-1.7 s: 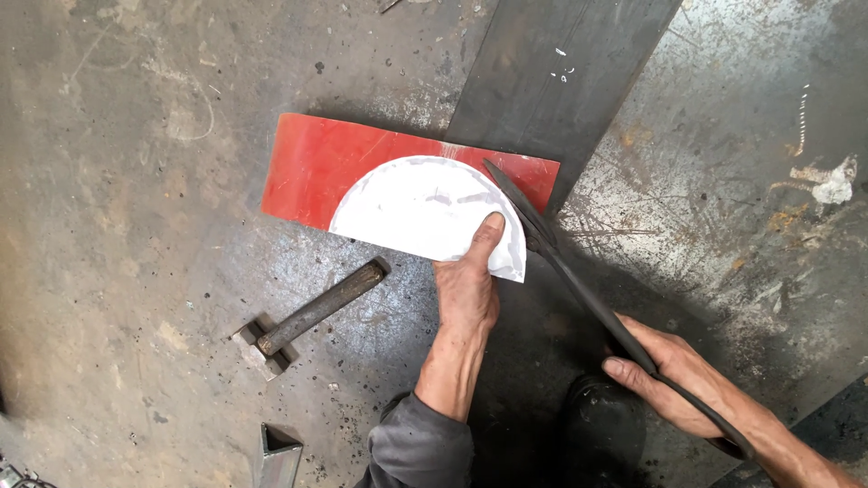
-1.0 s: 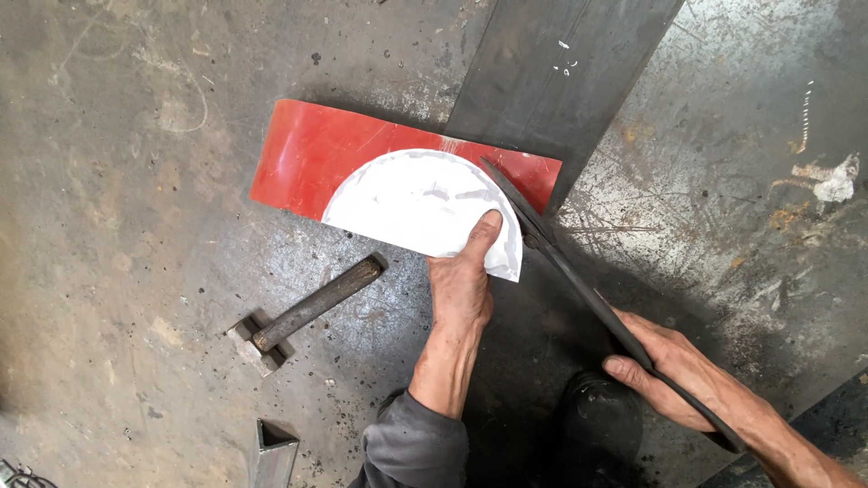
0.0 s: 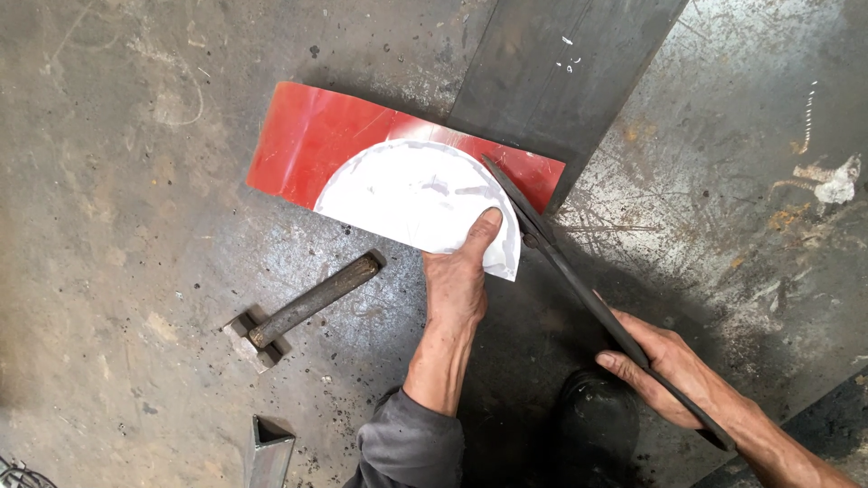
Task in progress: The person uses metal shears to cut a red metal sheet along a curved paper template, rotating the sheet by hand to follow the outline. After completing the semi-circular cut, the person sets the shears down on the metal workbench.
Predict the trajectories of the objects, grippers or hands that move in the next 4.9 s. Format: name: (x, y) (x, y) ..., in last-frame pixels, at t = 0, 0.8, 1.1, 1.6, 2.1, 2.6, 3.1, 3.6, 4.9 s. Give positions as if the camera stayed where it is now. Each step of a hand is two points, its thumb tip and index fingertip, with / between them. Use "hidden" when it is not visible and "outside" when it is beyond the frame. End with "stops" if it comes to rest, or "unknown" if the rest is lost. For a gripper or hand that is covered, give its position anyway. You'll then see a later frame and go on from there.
red metal sheet with white paper template: (403, 180) (406, 181) (406, 181) (407, 180) (408, 178) (409, 180) (410, 175) (413, 173) (419, 160)
left hand: (494, 216)/(462, 190) (495, 220)/(462, 195) (496, 219)/(469, 192) (496, 222)/(468, 194) (498, 225)/(469, 196) (497, 228)/(473, 199) (499, 228)/(475, 199) (502, 232)/(480, 203) (475, 210)/(467, 190)
right hand: (600, 360)/(587, 303) (592, 368)/(580, 313) (600, 356)/(581, 312) (597, 357)/(588, 301) (607, 358)/(594, 313) (607, 361)/(596, 301) (609, 370)/(594, 303) (605, 358)/(595, 310) (613, 375)/(600, 309)

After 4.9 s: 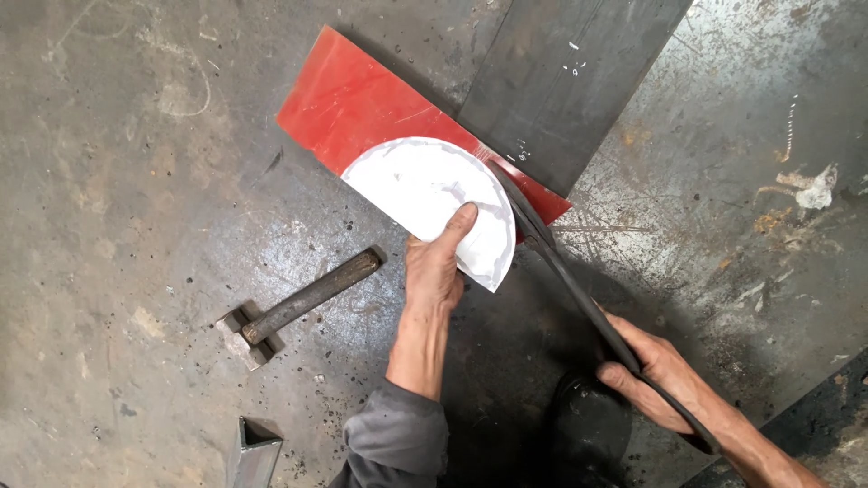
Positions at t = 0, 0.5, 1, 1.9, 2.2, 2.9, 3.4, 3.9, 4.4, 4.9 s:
red metal sheet with white paper template: (418, 160) (419, 151) (421, 154) (427, 154) (428, 153) (432, 151) (432, 151) (437, 150) stops
long black metal shears: (589, 308) (596, 307) (596, 307) (602, 309) (603, 306) (618, 303) (615, 304) (625, 305) (627, 303) (632, 300)
left hand: (472, 212)/(462, 192) (475, 213)/(468, 193) (475, 214)/(471, 197) (480, 219)/(478, 199) (482, 219)/(476, 196) (487, 222)/(479, 199) (487, 222)/(483, 198) (494, 226)/(486, 199) stops
right hand: (600, 376)/(586, 313) (606, 366)/(590, 311) (602, 368)/(591, 314) (600, 364)/(594, 314) (603, 366)/(601, 313) (621, 361)/(614, 312) (618, 368)/(612, 304) (644, 377)/(621, 307) (627, 364)/(624, 313) (633, 373)/(628, 309)

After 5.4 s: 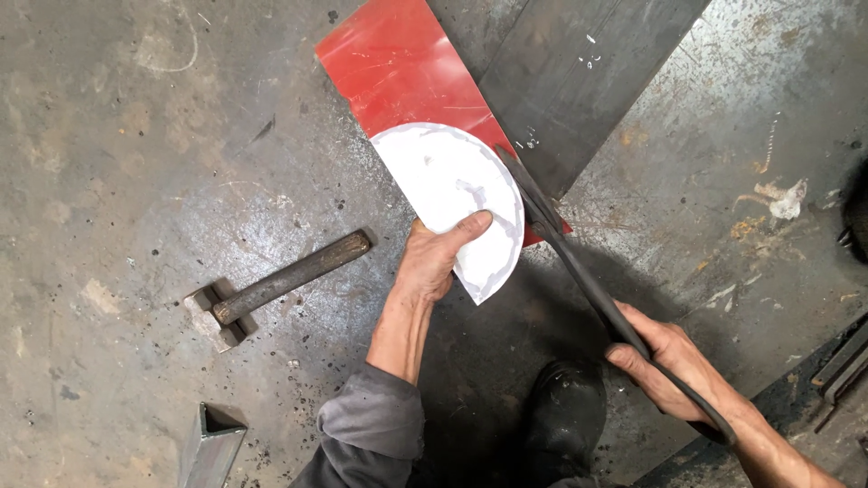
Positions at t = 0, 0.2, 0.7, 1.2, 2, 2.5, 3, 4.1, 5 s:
red metal sheet with white paper template: (437, 138) (437, 137) (439, 140) (441, 141) (431, 167) (403, 188) (374, 220) (379, 232) (414, 243)
long black metal shears: (601, 298) (600, 299) (598, 297) (604, 298) (610, 321) (627, 349) (629, 352) (628, 341) (641, 359)
left hand: (486, 219)/(479, 195) (486, 220)/(479, 196) (482, 217)/(476, 195) (468, 185)/(464, 170) (459, 212)/(455, 189) (443, 267)/(443, 226) (425, 309)/(424, 266) (423, 319)/(428, 271) (454, 340)/(456, 290)
right hand: (606, 355)/(594, 309) (602, 356)/(591, 300) (599, 353)/(593, 299) (614, 367)/(605, 293) (629, 423)/(618, 298) (637, 459)/(630, 320) (635, 459)/(642, 335) (632, 442)/(646, 342) (648, 464)/(657, 357)

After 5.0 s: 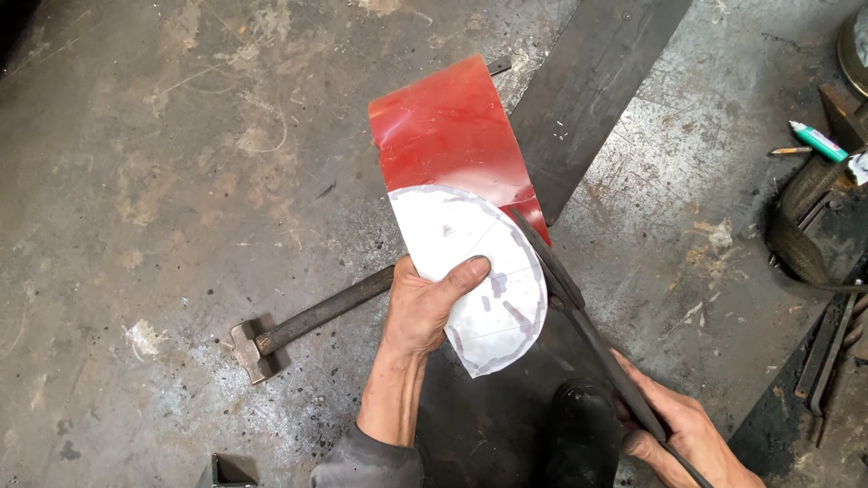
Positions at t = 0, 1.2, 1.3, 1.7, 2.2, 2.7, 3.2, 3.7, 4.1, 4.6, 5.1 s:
red metal sheet with white paper template: (460, 213) (460, 221) (456, 230) (466, 233) (463, 230) (465, 232) (463, 232) (469, 233) (468, 233) (469, 233) (462, 239)
left hand: (482, 269)/(480, 246) (462, 253)/(466, 243) (461, 246)/(462, 233) (470, 249)/(473, 237) (470, 248)/(472, 235) (471, 249)/(472, 235) (469, 247)/(469, 235) (471, 251)/(473, 239) (470, 252)/(472, 240) (470, 254)/(471, 242) (461, 262)/(463, 246)
right hand: (627, 429)/(614, 359) (619, 425)/(613, 354) (619, 430)/(610, 358) (643, 413)/(595, 352) (625, 415)/(601, 348) (619, 417)/(605, 350) (607, 429)/(606, 347) (643, 414)/(601, 346) (628, 408)/(594, 342) (617, 426)/(597, 346) (653, 442)/(602, 359)

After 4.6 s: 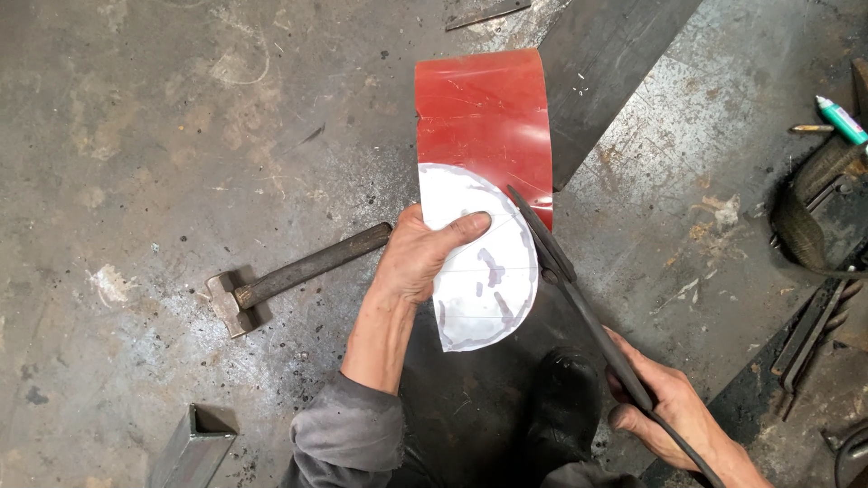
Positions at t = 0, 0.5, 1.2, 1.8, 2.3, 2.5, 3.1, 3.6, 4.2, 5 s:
red metal sheet with white paper template: (484, 198) (476, 204) (490, 207) (484, 213) (491, 216) (491, 219) (491, 223) stops
long black metal shears: (604, 340) (599, 347) (589, 364) (565, 365) (591, 373) (586, 374) (575, 371) (571, 370) (585, 373) (587, 372)
left hand: (483, 223)/(485, 208) (471, 232)/(475, 211) (478, 243)/(479, 224) (474, 240)/(477, 219) (485, 239)/(486, 219) (485, 241)/(486, 221) (484, 242)/(484, 222) (486, 242)/(486, 224) stops
right hand: (611, 419)/(600, 328) (649, 446)/(604, 343) (645, 419)/(580, 375) (591, 384)/(556, 376) (650, 472)/(579, 393) (638, 467)/(572, 391) (604, 416)/(563, 377) (639, 431)/(574, 391) (627, 469)/(577, 401) (629, 474)/(591, 384)

